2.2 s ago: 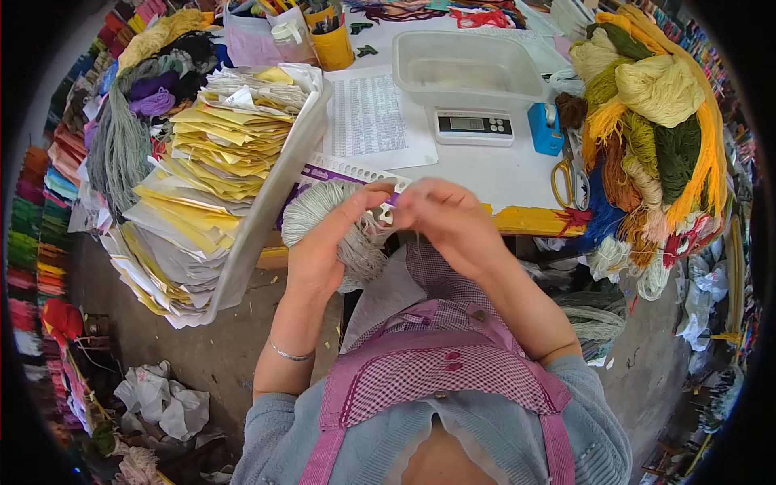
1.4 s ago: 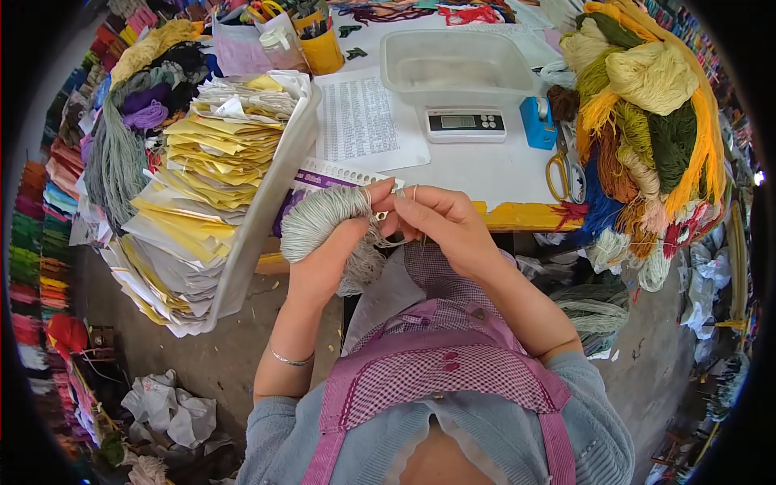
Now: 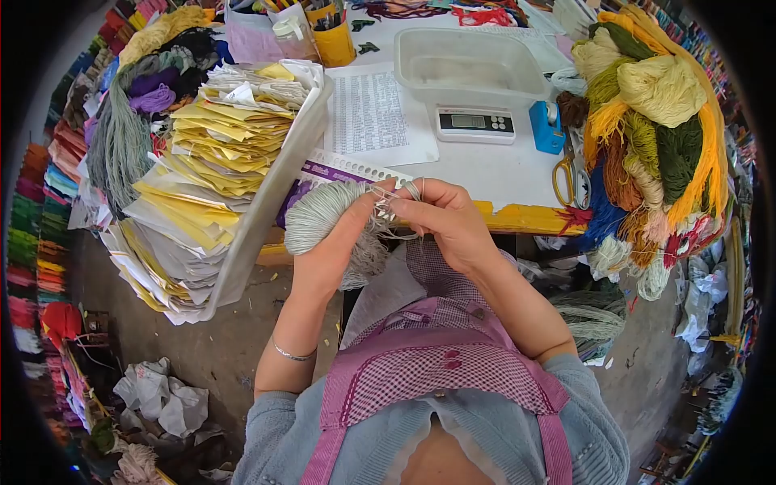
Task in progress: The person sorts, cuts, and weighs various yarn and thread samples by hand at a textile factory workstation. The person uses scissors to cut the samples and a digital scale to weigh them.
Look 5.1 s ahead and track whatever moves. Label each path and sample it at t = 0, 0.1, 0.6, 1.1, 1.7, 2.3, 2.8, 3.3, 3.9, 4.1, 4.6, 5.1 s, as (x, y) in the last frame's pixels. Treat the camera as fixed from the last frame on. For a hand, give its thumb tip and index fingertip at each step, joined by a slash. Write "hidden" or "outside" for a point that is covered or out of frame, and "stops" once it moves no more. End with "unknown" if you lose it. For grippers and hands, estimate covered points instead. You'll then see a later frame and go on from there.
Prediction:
large pale grey thread skein: (330, 216) (327, 214) (329, 216) (325, 216) (325, 219) (325, 215) (322, 213) (345, 226) (342, 226) (320, 218) (320, 215) (326, 221)
left hand: (366, 201)/(382, 184) (365, 201)/(379, 183) (354, 196)/(376, 182) (360, 206)/(375, 191) (372, 213)/(368, 202) (352, 199)/(364, 184) (361, 201)/(368, 184) (331, 191)/(382, 182) (326, 194)/(375, 189) (348, 208)/(362, 197) (359, 207)/(365, 187) (348, 197)/(373, 189)
right hand: (401, 208)/(391, 205) (401, 205)/(394, 203) (413, 179)/(398, 178) (386, 220)/(382, 217) (391, 212)/(389, 209) (384, 196)/(371, 198) (389, 199)/(379, 193) (377, 214)/(369, 209) (377, 226)/(371, 221) (387, 215)/(380, 211) (387, 207)/(376, 205) (387, 194)/(370, 202)

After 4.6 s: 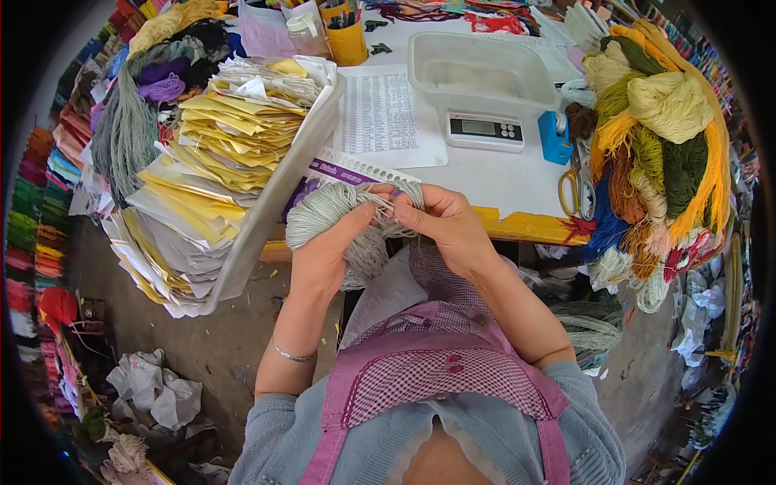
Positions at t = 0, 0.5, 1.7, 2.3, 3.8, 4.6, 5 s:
large pale grey thread skein: (330, 213) (337, 220) (332, 220) (359, 295) (429, 230) (422, 184) (318, 191)
left hand: (370, 208)/(377, 188) (359, 197)/(384, 191) (364, 216)/(373, 200) (219, 315)/(222, 335) (567, 259)/(558, 142) (417, 166)/(408, 154) (196, 135)/(216, 124)
right hand: (398, 210)/(386, 207) (398, 196)/(381, 203) (400, 207)/(393, 210) (591, 247)/(591, 247) (516, 378)/(404, 381) (446, 152)/(423, 163) (406, 263)/(394, 226)

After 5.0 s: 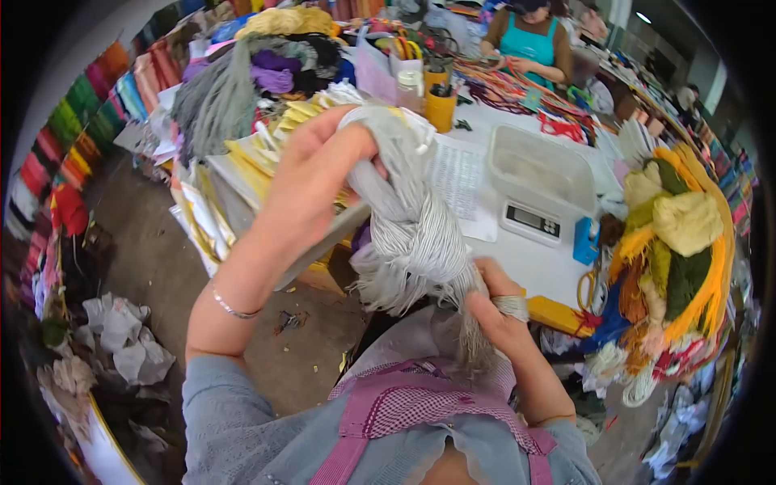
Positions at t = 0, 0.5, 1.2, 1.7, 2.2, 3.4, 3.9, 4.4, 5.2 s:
large pale grey thread skein: (410, 224) (160, 168) (248, 77) (274, 119) stops
thin bundle of pale grey threads: (509, 308) (453, 228) (508, 355) (513, 282) (613, 272) (425, 261) (401, 257) (411, 258) (401, 268)
purple and white thread organizer card: (406, 214) (406, 214) (406, 214) (406, 214) (421, 227) (410, 247) (416, 246) (416, 246) (422, 254)
left hand: (375, 141)/(391, 142) (163, 211)/(135, 173) (246, 63)/(238, 49) (370, 241)/(390, 217) (400, 226)/(399, 236) (406, 259)/(412, 255) (367, 258)/(374, 260) (405, 268)/(419, 251) (362, 285)/(356, 289)
right hand: (463, 298)/(459, 270) (400, 229)/(350, 232) (504, 357)/(523, 363) (542, 267)/(550, 266) (688, 209)/(686, 202) (416, 264)/(417, 252) (418, 265)/(419, 254) (418, 261)/(425, 236) (422, 260)/(410, 262)

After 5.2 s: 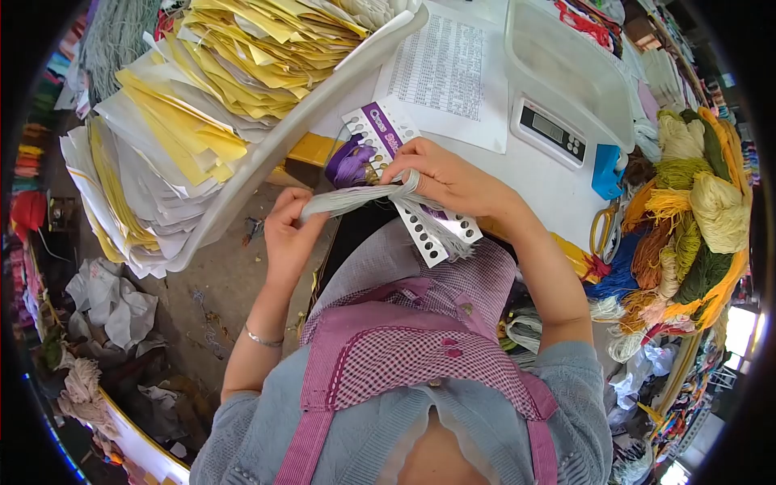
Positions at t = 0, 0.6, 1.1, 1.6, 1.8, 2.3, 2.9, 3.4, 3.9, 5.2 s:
thin bundle of pale grey threads: (376, 194) (381, 195) (387, 190) (396, 191) (399, 195) (384, 219) (374, 198) (353, 199) (337, 181) (342, 171)
purple and white thread organizer card: (406, 179) (413, 177) (411, 177) (412, 178) (411, 178) (409, 184) (406, 170) (394, 161) (384, 147) (396, 152)
left hand: (323, 218)/(316, 224) (320, 233)/(329, 224) (359, 185)/(369, 194) (353, 173)/(392, 199) (361, 178)/(392, 209) (370, 229)/(378, 225) (371, 202)/(376, 214) (263, 132)/(318, 128) (257, 134)/(313, 129) (349, 163)/(370, 180)
right hand: (406, 187)/(388, 186) (403, 187)/(406, 179) (396, 189)/(388, 177) (410, 197)/(411, 187) (403, 190)/(406, 182) (405, 209)/(402, 190) (421, 152)/(423, 156) (400, 130)/(398, 115) (380, 125)/(380, 110) (406, 112)/(426, 63)

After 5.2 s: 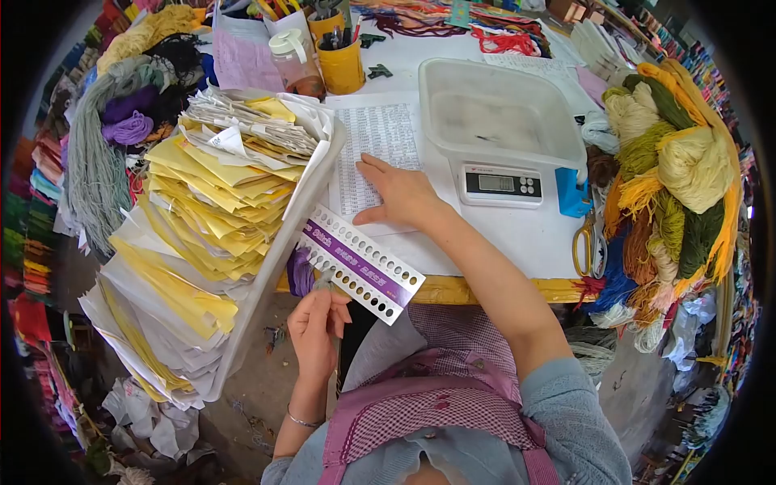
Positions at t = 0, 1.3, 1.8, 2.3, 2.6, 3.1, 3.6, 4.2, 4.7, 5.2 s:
golden orange thread skein: (703, 97) (734, 187) hidden hidden (678, 399) (582, 382) (531, 370) (499, 342) (447, 325) (433, 297)
gold-handled scissors: (587, 244) (587, 244) (587, 244) (587, 244) (587, 244) (587, 244) (587, 244) (587, 244) (589, 226) (593, 257)
left hand: (321, 294)/(344, 301) (324, 305)/(344, 318) (336, 291)/(356, 306) (564, 475)/(583, 470) (528, 323)/(535, 297) (616, 386)/(638, 328) (538, 343)/(576, 290) (538, 346)/(586, 306) (463, 443)/(498, 204) (368, 276)/(447, 213)
right hand: (360, 223)/(365, 167) (679, 101)/(696, 102) unknown

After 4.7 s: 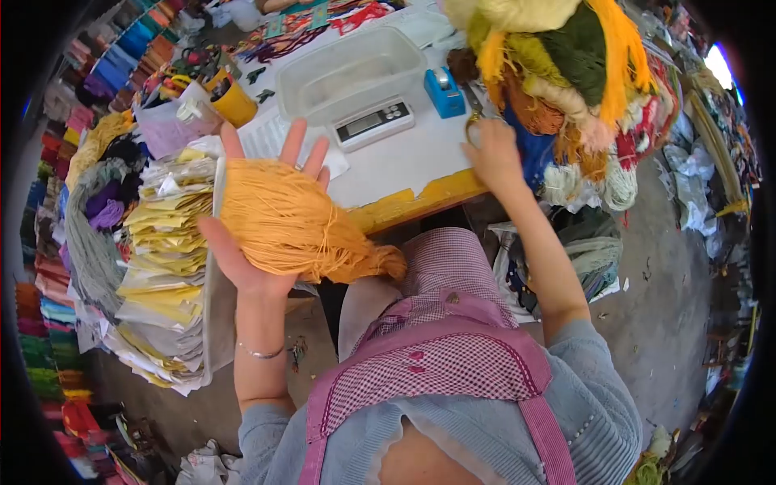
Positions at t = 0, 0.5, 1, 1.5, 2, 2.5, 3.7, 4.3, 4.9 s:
golden orange thread skein: (297, 224) (308, 223) (333, 211) (329, 210) (354, 207) (347, 220) (320, 203) (345, 209) (367, 217)
gold-handled scissors: (478, 115) (504, 140) (422, 192) (493, 148) (428, 128) (461, 143) (412, 266) (387, 222) (427, 238)
left hand: (187, 222)/(238, 124) (213, 202)/(277, 155) (289, 156)/(301, 132) (254, 154)/(287, 134) (291, 188)/(340, 157) (246, 147)/(300, 103) (289, 106)/(287, 86) (351, 200)/(377, 188) (387, 206)/(410, 204)
right hand: (465, 147)/(478, 132) (502, 152)/(509, 150) (393, 249)/(403, 213) (449, 228)/(454, 197) (413, 219)/(370, 209) (424, 243)/(430, 176) (447, 280)/(393, 302) (428, 213)/(363, 262) (442, 246)/(426, 288)

